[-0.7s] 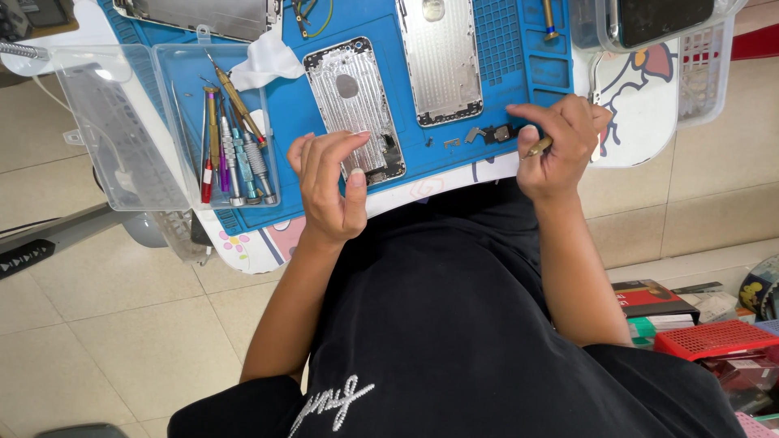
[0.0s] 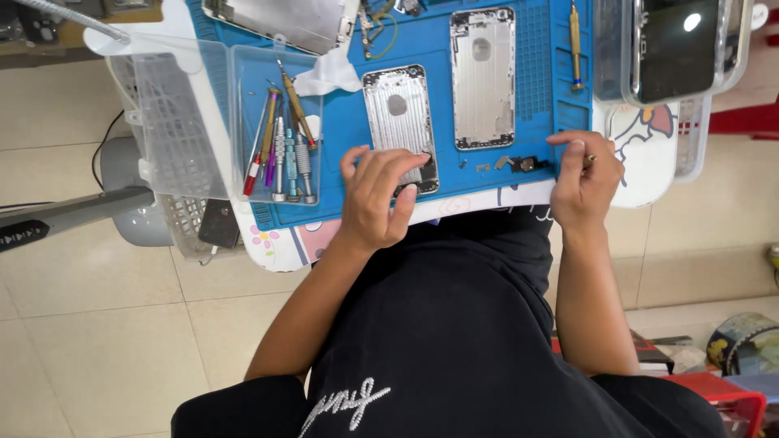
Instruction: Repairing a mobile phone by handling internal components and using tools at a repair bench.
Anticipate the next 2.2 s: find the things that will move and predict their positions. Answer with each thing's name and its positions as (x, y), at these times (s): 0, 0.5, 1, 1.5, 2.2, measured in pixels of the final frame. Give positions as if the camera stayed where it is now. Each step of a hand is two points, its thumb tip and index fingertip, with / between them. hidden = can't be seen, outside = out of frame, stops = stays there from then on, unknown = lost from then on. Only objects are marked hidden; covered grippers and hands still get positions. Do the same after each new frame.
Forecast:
silver phone back housing: (400, 128) (400, 128) (400, 128) (396, 139) (414, 187)
gold precision screwdriver: (588, 161) (449, 164) (445, 168) (436, 165) (614, 158)
left hand: (413, 185)/(420, 159) (387, 188)/(402, 157) (389, 180)/(384, 145) (387, 173)/(366, 132) (387, 183)/(402, 154)
right hand: (575, 135)/(556, 138) (440, 167)/(439, 145) (442, 172)/(442, 146) (421, 166)/(417, 149) (602, 159)/(609, 143)

